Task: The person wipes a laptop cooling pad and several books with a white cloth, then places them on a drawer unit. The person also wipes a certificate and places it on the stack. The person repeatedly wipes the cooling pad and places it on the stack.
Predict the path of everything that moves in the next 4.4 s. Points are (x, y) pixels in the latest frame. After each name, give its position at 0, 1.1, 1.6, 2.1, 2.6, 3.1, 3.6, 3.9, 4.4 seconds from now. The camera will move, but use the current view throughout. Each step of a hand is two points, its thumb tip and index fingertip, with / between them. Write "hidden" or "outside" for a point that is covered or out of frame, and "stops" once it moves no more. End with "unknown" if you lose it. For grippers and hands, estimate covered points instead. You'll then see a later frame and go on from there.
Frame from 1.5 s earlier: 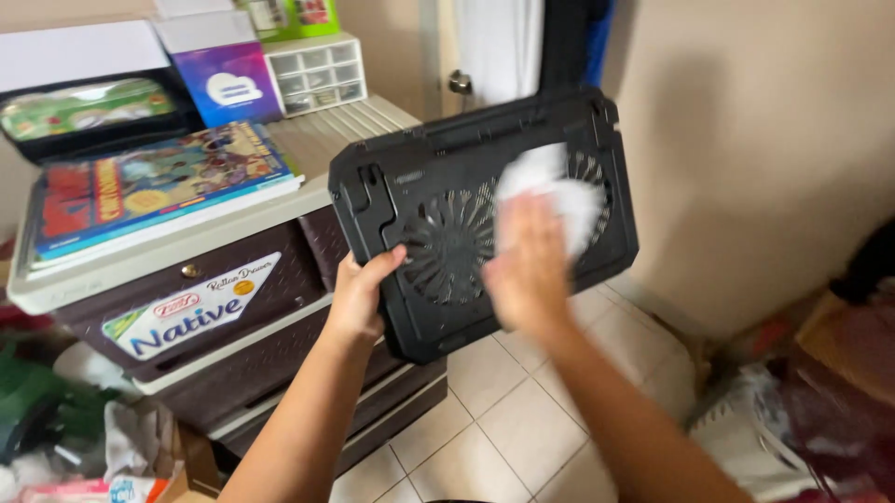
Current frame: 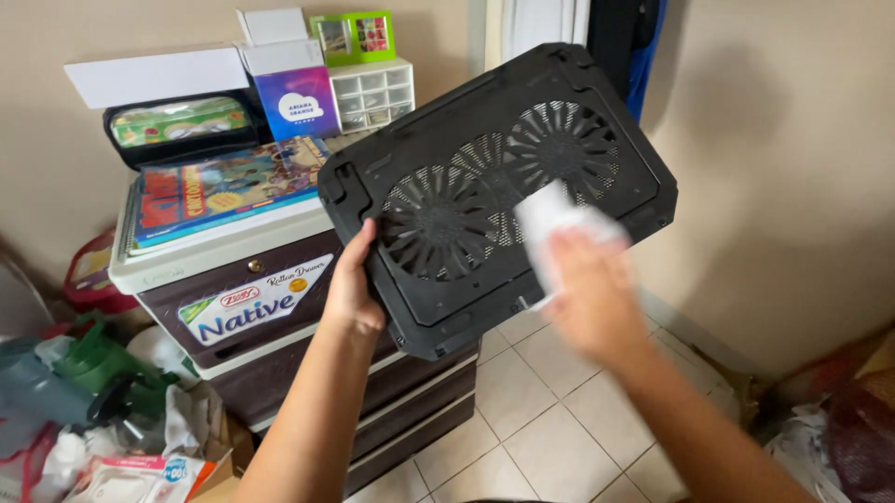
black laptop cooling pad: (496, 193) (528, 197) (506, 208) (494, 228) (475, 257) (395, 233) (506, 242) (487, 259) (409, 327)
white wiping cloth: (559, 226) (544, 262) (585, 226) (766, 157) (643, 204) (596, 261) (429, 229) (391, 207) (375, 254)
left hand: (371, 219)/(403, 221) (410, 223)/(447, 223) (392, 228)/(424, 229) (361, 243)/(393, 241) (348, 287)/(350, 254) (293, 322)/(295, 286) (412, 286)/(395, 256) (406, 296)/(398, 273) (334, 334)/(329, 312)
right hand: (553, 300)/(558, 242) (515, 317)/(516, 302) (591, 276)/(594, 275) (713, 216)/(711, 209) (666, 171)/(646, 134) (624, 226)/(582, 221) (480, 311)/(429, 249) (395, 341)/(364, 296) (340, 237)/(334, 196)

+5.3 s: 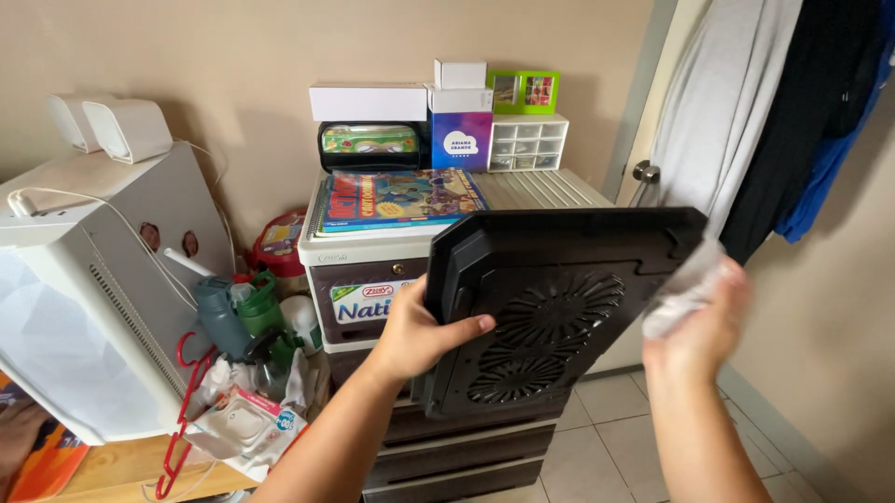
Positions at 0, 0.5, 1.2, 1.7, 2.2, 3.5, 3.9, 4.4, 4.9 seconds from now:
black laptop cooling pad: (552, 305) (540, 307) (540, 323) (547, 307) (535, 253) (656, 224) (637, 237) (594, 228) (514, 195)
white wiping cloth: (685, 289) (542, 225) (485, 235) (577, 186) (671, 313) (856, 326) (717, 318) (653, 310) (646, 390)
left hand: (488, 326)/(480, 287) (497, 333)/(489, 297) (502, 319)/(492, 294) (492, 300)/(486, 277) (461, 259)/(455, 240) (550, 232)/(576, 229) (551, 234)/(580, 228) (506, 224)/(534, 218) (405, 210)/(431, 204)
right hand: (734, 274)/(731, 260) (537, 256)/(532, 241) (501, 245)/(500, 250) (557, 235)/(564, 185) (669, 357)/(677, 319) (790, 339)/(844, 303) (648, 354)/(666, 311) (628, 333)/(624, 300) (651, 310)/(667, 288)

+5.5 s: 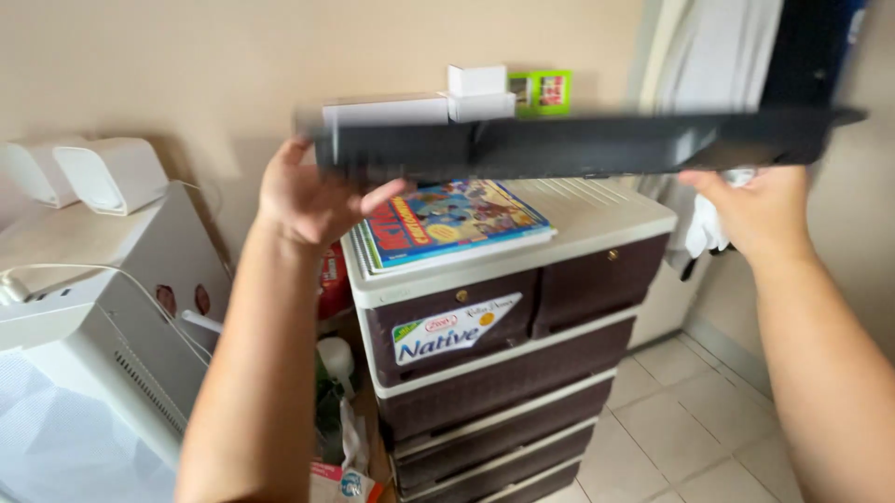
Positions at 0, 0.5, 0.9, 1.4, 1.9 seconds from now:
black laptop cooling pad: (566, 144) (453, 183) (450, 207) stops
white wiping cloth: (713, 217) (591, 217) (578, 230) stops
left hand: (315, 127)/(373, 136) (354, 192)/(334, 165) (349, 216)/(325, 202) (347, 216)/(344, 203) (345, 219)/(339, 206)
right hand: (685, 176)/(720, 156) (564, 199)/(544, 154) (559, 206)/(535, 178) (540, 191)/(542, 191) (541, 190)/(539, 194)

